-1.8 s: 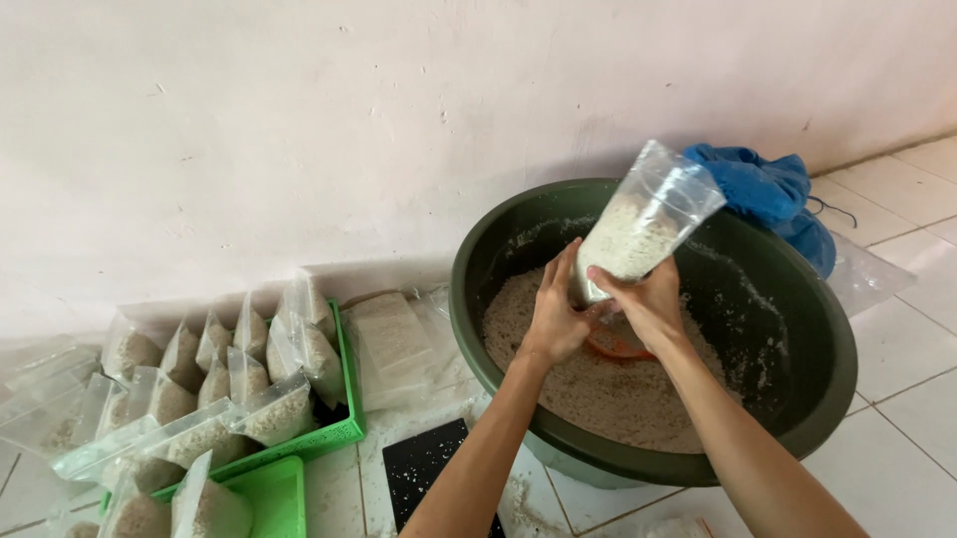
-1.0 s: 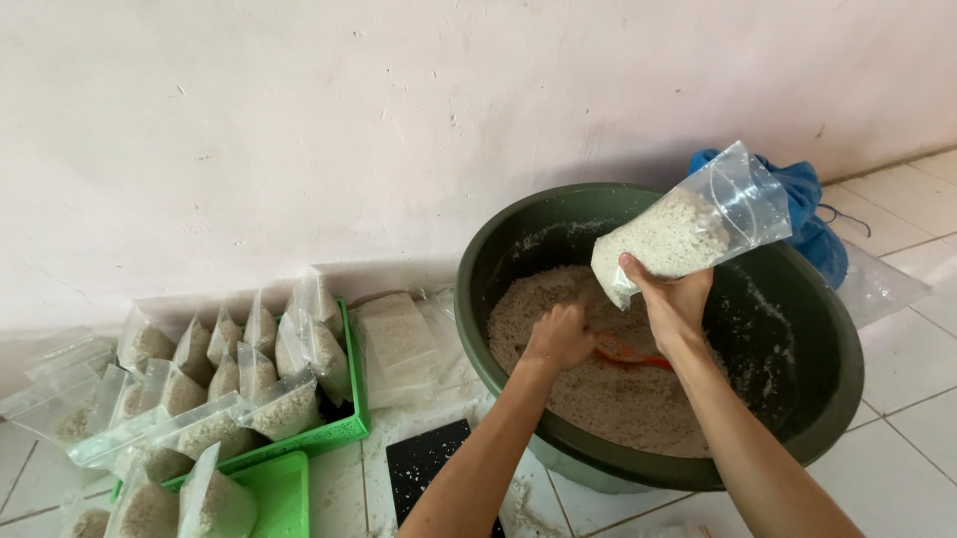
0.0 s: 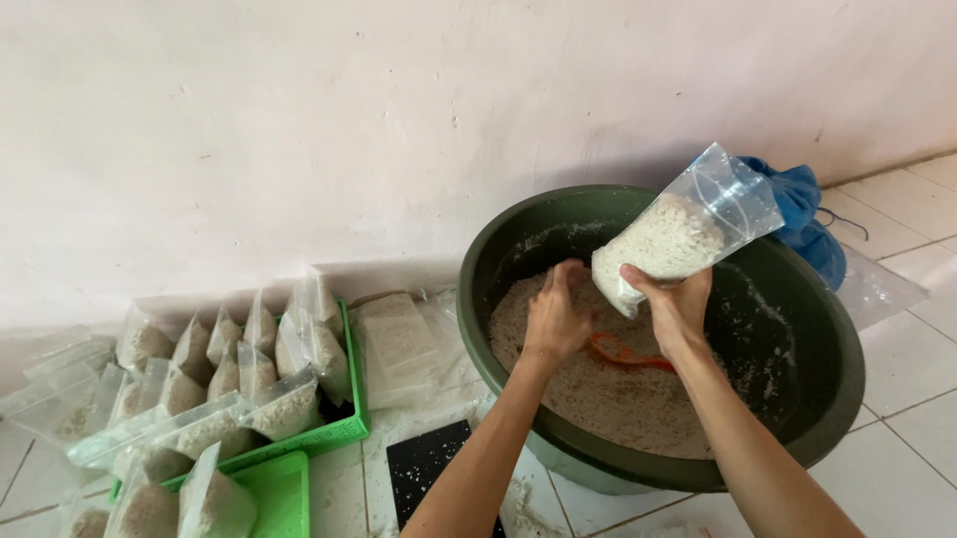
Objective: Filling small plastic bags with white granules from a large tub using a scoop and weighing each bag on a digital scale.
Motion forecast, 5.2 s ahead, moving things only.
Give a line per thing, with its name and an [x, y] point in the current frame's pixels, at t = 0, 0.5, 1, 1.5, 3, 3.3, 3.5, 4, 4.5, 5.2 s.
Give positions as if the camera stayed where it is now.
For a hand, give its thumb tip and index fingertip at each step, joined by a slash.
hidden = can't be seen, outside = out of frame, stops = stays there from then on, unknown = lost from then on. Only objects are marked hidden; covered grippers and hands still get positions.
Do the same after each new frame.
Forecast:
clear zip bag of white granules: [679, 233] [539, 261] [409, 421] [428, 474] [420, 482] [420, 482] [420, 482] [420, 482] [420, 482] [405, 489]
left hand: [593, 313]/[579, 269] [478, 334]/[456, 287] [417, 489]/[386, 442] [436, 525]/[410, 481] [375, 518]/[375, 493] [381, 522]/[378, 495] [379, 520]/[378, 497] [384, 526]/[381, 499] [381, 511]/[371, 495] [408, 501]/[385, 472]
right hand: [604, 271]/[670, 234] [501, 330]/[524, 262] [406, 475]/[406, 423] [423, 513]/[433, 463] [496, 505]/[473, 468] [488, 505]/[468, 469] [489, 504]/[469, 469] [485, 499]/[468, 468] [483, 466]/[489, 508] [408, 494]/[414, 461]

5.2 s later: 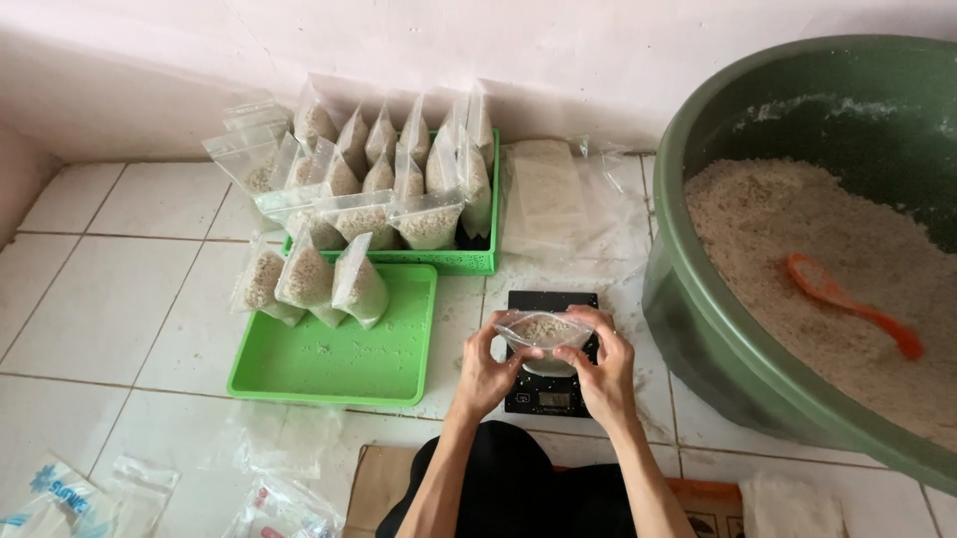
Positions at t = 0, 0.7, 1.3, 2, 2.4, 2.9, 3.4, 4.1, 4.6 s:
clear zip bag of white granules: [546, 339] [552, 353] stops
left hand: [547, 350]/[528, 318] [539, 340]/[534, 327] [534, 334]/[534, 336] [534, 341]/[546, 337] [515, 341]/[521, 334] [518, 334]/[516, 337] [523, 345]/[525, 339] [547, 348]/[542, 351] [546, 350]/[537, 346]
right hand: [548, 345]/[560, 317] [577, 335]/[566, 340] [575, 338]/[558, 342] [547, 333]/[553, 343] [570, 326]/[571, 337] [576, 331]/[578, 345] [558, 348]/[566, 348] [545, 351]/[555, 348] [551, 347]/[565, 342]

